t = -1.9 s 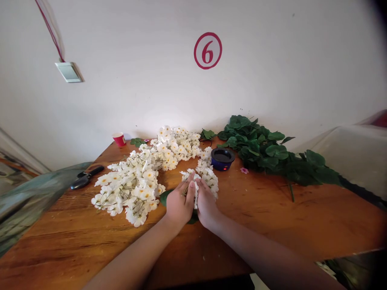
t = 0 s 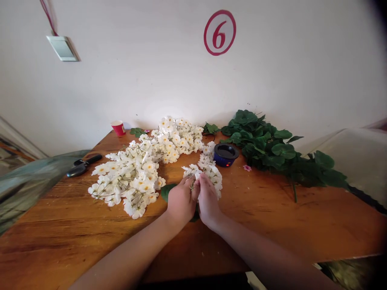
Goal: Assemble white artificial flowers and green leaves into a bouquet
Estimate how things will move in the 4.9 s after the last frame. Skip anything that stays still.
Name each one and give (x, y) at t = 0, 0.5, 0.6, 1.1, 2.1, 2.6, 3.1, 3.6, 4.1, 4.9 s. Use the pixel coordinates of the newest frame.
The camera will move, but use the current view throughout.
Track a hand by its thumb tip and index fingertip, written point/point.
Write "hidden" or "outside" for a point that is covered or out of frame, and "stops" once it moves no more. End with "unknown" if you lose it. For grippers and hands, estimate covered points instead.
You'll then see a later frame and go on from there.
left hand: (197, 182)/(199, 179) (202, 186)/(203, 183) (203, 186)/(203, 181) (196, 180)/(198, 182) (199, 182)/(204, 186) (201, 188)/(195, 167) (201, 184)/(207, 171) (192, 178)/(196, 188) (201, 184)/(205, 173) (195, 179)/(203, 172)
right hand: (202, 176)/(196, 174) (203, 174)/(196, 179) (203, 173)/(196, 178) (201, 177)/(192, 176) (202, 175)/(191, 179) (204, 176)/(199, 174) (201, 176)/(192, 175) (198, 176)/(182, 181) (201, 174)/(188, 175) (200, 175)/(188, 172)

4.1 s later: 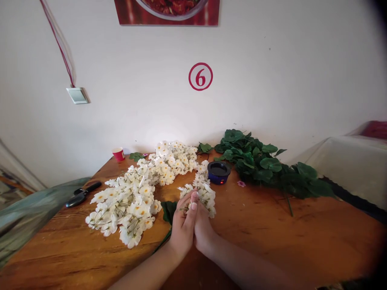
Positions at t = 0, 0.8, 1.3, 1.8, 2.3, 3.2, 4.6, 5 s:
left hand: (194, 204)/(197, 193) (188, 199)/(196, 192) (188, 196)/(193, 208) (174, 196)/(188, 192) (192, 205)/(186, 211) stops
right hand: (192, 194)/(182, 196) (193, 195)/(183, 193) (191, 197)/(184, 194) (202, 185)/(202, 198) (208, 177)/(217, 188) (215, 162)/(221, 164) (205, 186)/(215, 194) (205, 187)/(215, 194)

